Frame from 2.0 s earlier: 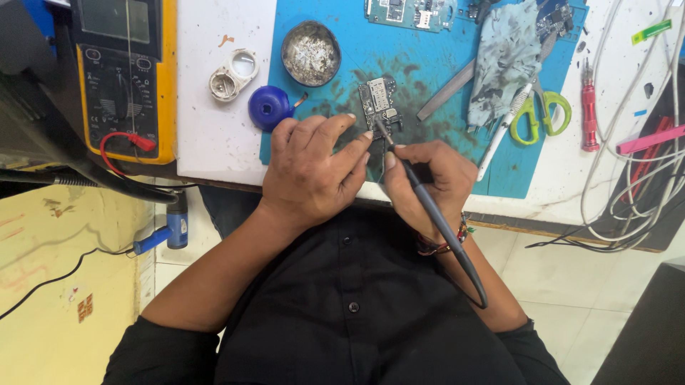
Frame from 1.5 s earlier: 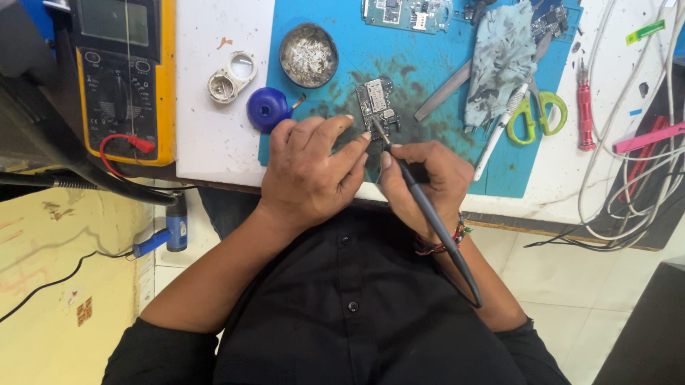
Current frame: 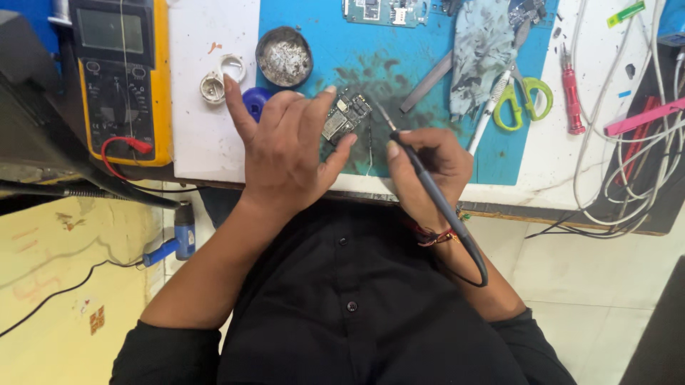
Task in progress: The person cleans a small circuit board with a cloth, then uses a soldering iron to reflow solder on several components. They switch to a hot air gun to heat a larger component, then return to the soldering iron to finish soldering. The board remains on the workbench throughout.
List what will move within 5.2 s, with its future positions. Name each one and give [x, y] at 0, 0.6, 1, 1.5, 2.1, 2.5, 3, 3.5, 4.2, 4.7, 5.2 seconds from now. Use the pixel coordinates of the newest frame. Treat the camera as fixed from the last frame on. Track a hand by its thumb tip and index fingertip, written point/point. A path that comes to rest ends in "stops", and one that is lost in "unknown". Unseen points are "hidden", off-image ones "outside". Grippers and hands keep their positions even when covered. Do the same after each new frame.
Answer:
soldering iron: [427, 182] [406, 183] [405, 180] [402, 180] [404, 180] [404, 180] [406, 179] [405, 182] [408, 181] [409, 180] [434, 181]
left hand: [351, 135]/[330, 89] [340, 140]/[324, 104] [341, 140]/[325, 103] [341, 138]/[325, 101] [342, 139]/[326, 102] [342, 139]/[326, 102] [342, 139]/[326, 102] [342, 139]/[327, 102] [342, 139]/[327, 102] [343, 139]/[327, 102] [334, 137]/[323, 106]
right hand: [397, 147]/[407, 140] [368, 149]/[378, 143] [367, 148]/[377, 142] [366, 149]/[375, 143] [368, 146]/[377, 138] [368, 145]/[378, 139] [368, 146]/[378, 140] [370, 146]/[379, 140] [371, 146]/[381, 142] [373, 148]/[383, 144] [397, 140]/[410, 138]

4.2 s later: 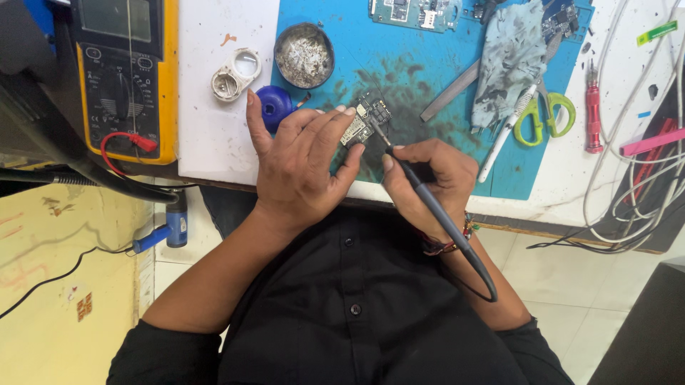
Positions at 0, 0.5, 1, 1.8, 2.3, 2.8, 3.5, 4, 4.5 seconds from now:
small circuit board: [365, 121] [365, 122] [360, 124] [347, 132] stops
soldering iron: [427, 196] [428, 195] [455, 198] hidden hidden hidden hidden hidden hidden
black and yellow hot air gun: [18, 36] [18, 36] [18, 36] [18, 36] [18, 36] [22, 79] [350, 173] [165, 224] [126, 303]
left hand: [360, 147]/[350, 109] [361, 147]/[349, 109] [352, 144]/[344, 112] [320, 256]/[319, 219] [128, 196]/[81, 182] [75, 147]/[37, 132] [325, 292]/[309, 289] [133, 284]/[124, 212] [62, 337]/[71, 275]
right hand: [390, 156]/[402, 153] [393, 159]/[403, 155] [419, 153]/[433, 151] unknown

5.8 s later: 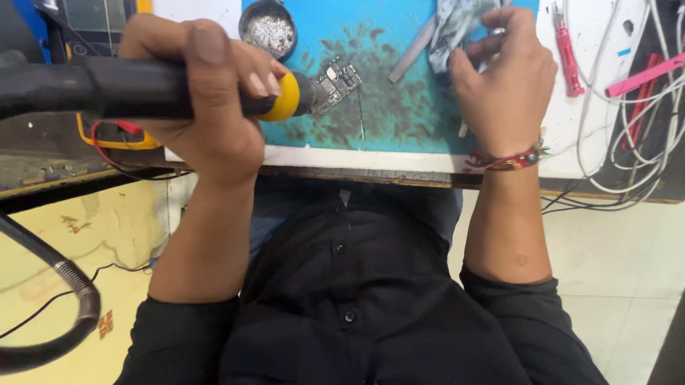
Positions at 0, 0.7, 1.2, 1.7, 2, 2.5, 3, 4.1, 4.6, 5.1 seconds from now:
black and yellow hot air gun: [198, 91] [185, 77] [179, 80] [186, 82] [192, 80] [193, 75] [192, 74] [197, 77] stops
stained light blue cloth: [462, 24] outside [457, 15] stops
metal tweezers: hidden hidden [553, 2] [504, 79] [417, 118] [374, 128] stops
left hand: [204, 44]/[209, 66] [206, 47]/[213, 70] [204, 54]/[211, 75] [215, 55]/[219, 78] [221, 59]/[219, 75] [222, 62]/[222, 75] [223, 61]/[222, 74] [229, 62]/[226, 75] stops
right hand: [458, 56]/[487, 27] [548, 67]/[556, 46] [550, 33]/[577, 12] [463, 75]/[475, 67] [382, 111]/[389, 98] [359, 122]/[361, 104] stops

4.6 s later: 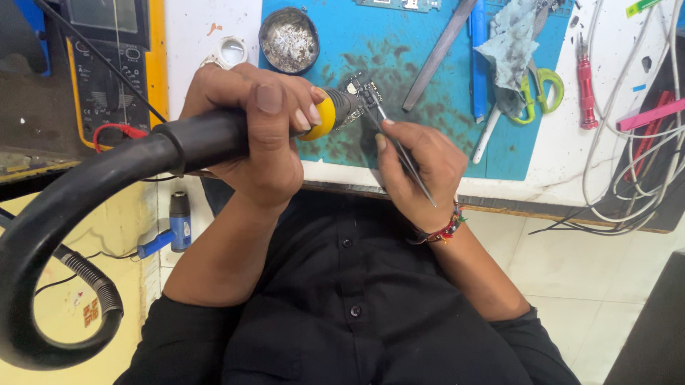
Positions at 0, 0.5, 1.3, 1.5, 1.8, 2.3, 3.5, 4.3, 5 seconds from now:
left hand: [268, 87]/[262, 97] [267, 89]/[262, 98] [266, 90]/[260, 98] [267, 90]/[262, 98] [262, 95]/[258, 99] [252, 98]/[252, 102] stops

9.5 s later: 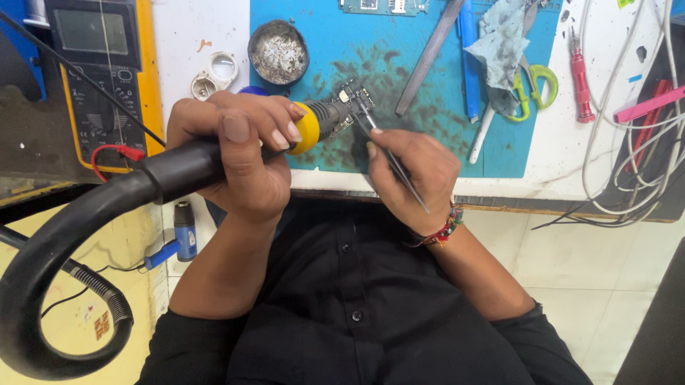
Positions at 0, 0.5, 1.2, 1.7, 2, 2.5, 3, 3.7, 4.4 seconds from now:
black and yellow hot air gun: [224, 156] [223, 156] [222, 155] [220, 156] [208, 174] [59, 133] outside [11, 64] [11, 64]
metal tweezers: [389, 155] [391, 153] [392, 149] [390, 150] [387, 153] [395, 152] [389, 154] [396, 153] [441, 185]
left hand: [233, 117]/[235, 122] [233, 117]/[235, 122] [231, 118]/[234, 121] [229, 116]/[232, 122] [210, 138]/[212, 140] outside outside/[28, 129] [30, 157]/[99, 148] [326, 120]/[336, 82]
right hand: [377, 145]/[381, 132] [375, 144]/[379, 131] [376, 143]/[380, 130] [377, 142]/[381, 129] [375, 143]/[379, 130] [381, 142]/[386, 130] [376, 143]/[382, 132] [382, 143]/[389, 132] [420, 171]/[425, 162]

